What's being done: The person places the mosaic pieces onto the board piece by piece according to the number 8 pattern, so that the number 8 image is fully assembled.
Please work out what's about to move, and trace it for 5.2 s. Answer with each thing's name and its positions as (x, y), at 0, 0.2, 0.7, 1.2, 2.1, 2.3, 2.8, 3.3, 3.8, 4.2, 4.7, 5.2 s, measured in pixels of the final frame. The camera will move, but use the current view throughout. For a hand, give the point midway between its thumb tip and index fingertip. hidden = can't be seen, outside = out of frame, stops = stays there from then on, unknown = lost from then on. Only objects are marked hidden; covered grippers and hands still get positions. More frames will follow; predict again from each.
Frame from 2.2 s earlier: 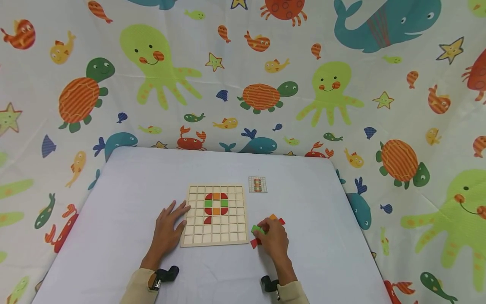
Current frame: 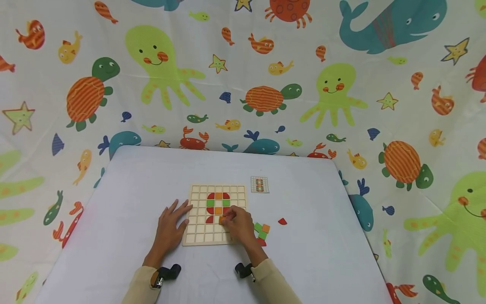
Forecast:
red quarter-circle tile: (283, 221) (283, 221) (283, 221) (283, 221) (283, 221) (285, 220) (270, 217) (233, 218) (227, 221) stops
right hand: (218, 220) (215, 219) (213, 219) (214, 220) (271, 218) (279, 220) (263, 218) (229, 221) (221, 224) (220, 220) (231, 220) (261, 226)

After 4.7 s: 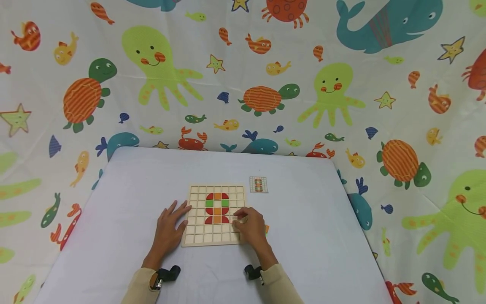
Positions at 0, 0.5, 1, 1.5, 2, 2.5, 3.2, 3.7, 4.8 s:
green square tile: (262, 235) (262, 235) (262, 235) (261, 231) (260, 228) (234, 227) (211, 228) stops
right hand: (229, 220) (259, 226) (260, 232) (259, 232) (256, 230) (230, 229) (206, 228) (207, 229) (248, 226)

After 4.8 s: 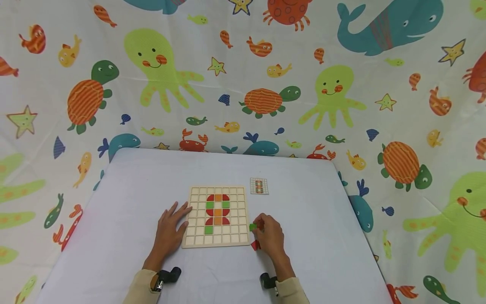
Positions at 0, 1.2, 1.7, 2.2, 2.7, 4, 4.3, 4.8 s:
green square tile: (253, 227) (226, 229) stops
red quarter-circle tile: (259, 245) (259, 245) (259, 245) (259, 245) (262, 245) (211, 240) stops
right hand: (249, 228) (223, 229) (234, 230) (258, 232) (258, 247) (204, 242) (203, 247) (206, 241)

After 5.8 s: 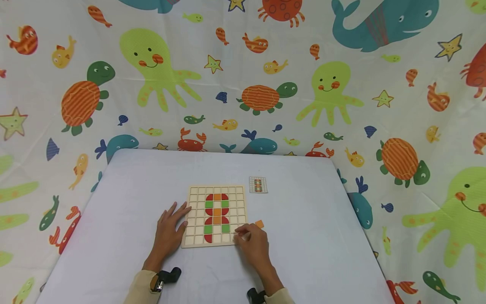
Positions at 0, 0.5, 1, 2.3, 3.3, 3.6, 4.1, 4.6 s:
orange square tile: (260, 224) (259, 225) (255, 226) (216, 238) stops
red quarter-circle tile: (254, 241) (254, 241) (254, 241) (254, 241) (254, 238) (249, 236) (228, 237) (225, 237)
right hand: (231, 234) (258, 226) (252, 227) (215, 236) (248, 240) (243, 237) (224, 235) (222, 236)

